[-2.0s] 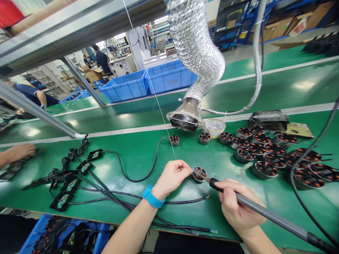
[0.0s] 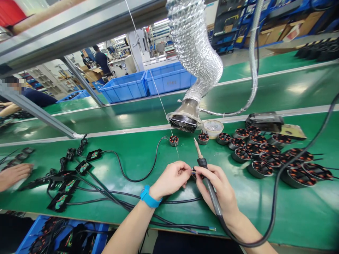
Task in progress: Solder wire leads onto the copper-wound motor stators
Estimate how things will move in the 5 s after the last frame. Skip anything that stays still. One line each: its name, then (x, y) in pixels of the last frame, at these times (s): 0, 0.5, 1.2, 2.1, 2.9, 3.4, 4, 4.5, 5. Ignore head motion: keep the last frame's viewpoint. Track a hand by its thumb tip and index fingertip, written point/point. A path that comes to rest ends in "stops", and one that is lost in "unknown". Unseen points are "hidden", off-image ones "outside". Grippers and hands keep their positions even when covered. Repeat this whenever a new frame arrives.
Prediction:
grey soldering iron: (208, 181) (211, 181) (222, 191) (245, 216) (249, 214) (212, 177) (220, 180) (223, 181) (223, 181)
copper-wound motor stator: (194, 174) (196, 173) (199, 174) (199, 174) (199, 174) (200, 174) (209, 176) stops
black cable with driver module: (123, 204) (123, 204) (123, 204) (123, 204) (124, 204) (124, 204) (121, 208) (149, 215) (152, 217)
left hand: (194, 171)/(192, 175) (194, 167)/(189, 173) (195, 170)/(190, 175) (195, 170)/(191, 175) (196, 169)/(191, 175) (196, 169)/(191, 175) (195, 170)/(190, 177) (206, 162)/(194, 168) (209, 172)/(195, 173)
right hand: (200, 176)/(195, 166) (201, 175)/(198, 166) (209, 180)/(209, 171) (225, 196)/(217, 195) (230, 194)/(221, 190) (198, 175)/(203, 158) (207, 178)/(208, 164) (210, 179)/(212, 163) (211, 178)/(211, 164)

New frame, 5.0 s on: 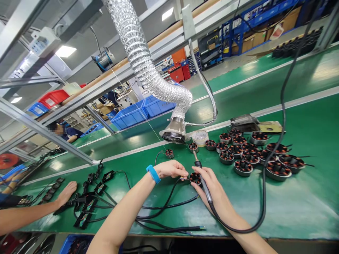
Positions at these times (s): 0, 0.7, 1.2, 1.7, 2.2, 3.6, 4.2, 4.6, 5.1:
grey soldering iron: (204, 181) (203, 181) (201, 181) (201, 180) (202, 181) (193, 178) (194, 176) (207, 177) (214, 179)
copper-wound motor stator: (195, 179) (195, 179) (194, 178) (193, 178) (193, 178) (189, 177) (189, 177) (171, 159) (170, 158)
black cable with driver module: (148, 217) (147, 218) (146, 218) (146, 219) (146, 219) (144, 218) (143, 217) (135, 206) (135, 207)
left hand: (190, 175)/(185, 179) (191, 174)/(189, 180) (190, 176)/(188, 179) (187, 178)/(184, 180) (187, 181)/(183, 181) (186, 177)/(184, 180) (182, 177)/(180, 181) (163, 154)/(162, 156) (195, 150)/(193, 149)
right hand: (195, 181)/(192, 168) (195, 180)/(192, 168) (194, 181)/(190, 169) (193, 180)/(190, 168) (194, 181)/(190, 169) (187, 175)/(180, 166) (188, 173)/(183, 165) (198, 170)/(196, 163) (204, 169)/(205, 162)

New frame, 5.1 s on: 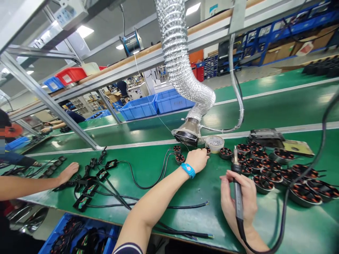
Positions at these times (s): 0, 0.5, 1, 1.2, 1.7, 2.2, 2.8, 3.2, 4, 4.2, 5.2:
grey soldering iron: (238, 192) (223, 186) (215, 185) (213, 186) (213, 187) (214, 186) (220, 186) (217, 181) (208, 185) (208, 183) (204, 186)
copper-wound motor stator: (207, 151) (204, 178) (206, 180) (205, 181) (205, 184) (204, 184) (205, 182) (198, 183) (203, 187) (200, 183) (194, 183)
black cable with driver module: (130, 205) (130, 205) (130, 205) (130, 205) (130, 205) (130, 205) (138, 200) (138, 197) (134, 197) stops
left hand: (210, 156)/(207, 155) (197, 173)/(196, 178) (201, 178)/(199, 182) (200, 176)/(196, 182) (201, 176)/(197, 184) (195, 170)/(196, 177) (200, 192)/(198, 190) (197, 180)/(191, 177) (192, 176)/(188, 181) (196, 185)/(191, 185) (191, 178)/(190, 182)
right hand: (225, 179)/(229, 172) (208, 182)/(215, 168) (205, 184)/(204, 170) (205, 186)/(203, 171) (205, 189)/(202, 172) (205, 188)/(202, 172) (206, 185)/(206, 171) (201, 180)/(202, 168) (195, 182)/(196, 173) (195, 181)/(196, 170) (196, 179)/(191, 171)

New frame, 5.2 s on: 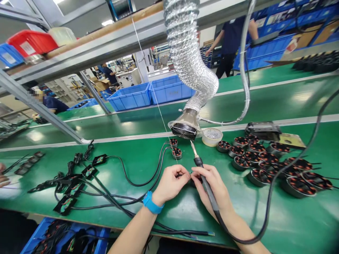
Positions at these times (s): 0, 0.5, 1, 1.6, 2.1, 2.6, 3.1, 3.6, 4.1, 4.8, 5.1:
grey soldering iron: (207, 184) (237, 191) (236, 191) (241, 191) (240, 192) (228, 187) (203, 182) (205, 186) (244, 200) (243, 210) (244, 211)
right hand: (197, 176)/(192, 168) (216, 180)/(210, 178) (214, 180)/(209, 180) (220, 179)/(215, 178) (219, 180)/(214, 179) (210, 176)/(206, 170) (195, 174)/(188, 165) (196, 178)/(190, 170) (227, 185)/(218, 186) (227, 192)/(215, 197) (229, 193)/(217, 196)

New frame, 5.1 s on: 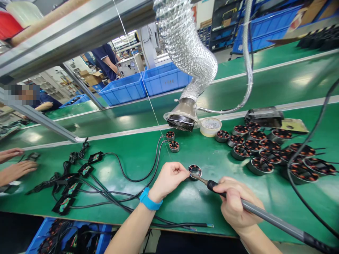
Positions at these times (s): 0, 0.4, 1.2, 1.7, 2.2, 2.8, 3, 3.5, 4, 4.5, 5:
grey soldering iron: (245, 205) (249, 204) (249, 203) (247, 203) (250, 204) (252, 203) (252, 203) (251, 203) (241, 197) (207, 181) (207, 185)
right hand: (229, 186)/(216, 190) (233, 185)/(219, 189) (233, 186)/(220, 189) (232, 186)/(218, 189) (234, 186)/(220, 189) (236, 187)/(221, 188) (236, 187)/(221, 188) (235, 186)/(220, 186) (222, 180)/(211, 177) (194, 174)/(190, 162) (196, 175)/(191, 167)

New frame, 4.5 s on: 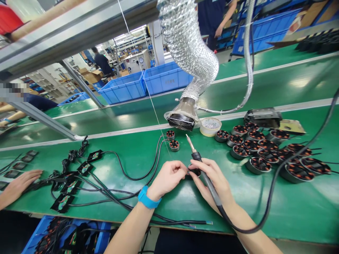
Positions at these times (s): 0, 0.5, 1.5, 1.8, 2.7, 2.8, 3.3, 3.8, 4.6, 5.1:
grey soldering iron: (207, 179) (208, 183) (216, 183) (219, 184) (205, 175) (207, 176) (243, 204) (239, 203) (245, 203) (246, 202)
left hand: (186, 171)/(187, 176) (188, 175)/(189, 176) (191, 169)/(189, 175) (193, 170)/(189, 176) (193, 168)/(189, 174) stops
right hand: (195, 172)/(191, 161) (196, 173)/(192, 166) (201, 173)/(203, 165) (203, 173)/(207, 165) (194, 172)/(196, 156) (195, 172)/(198, 156) (225, 188)/(217, 185) (220, 186)/(214, 184) (227, 185)/(219, 183) (228, 183)/(220, 180)

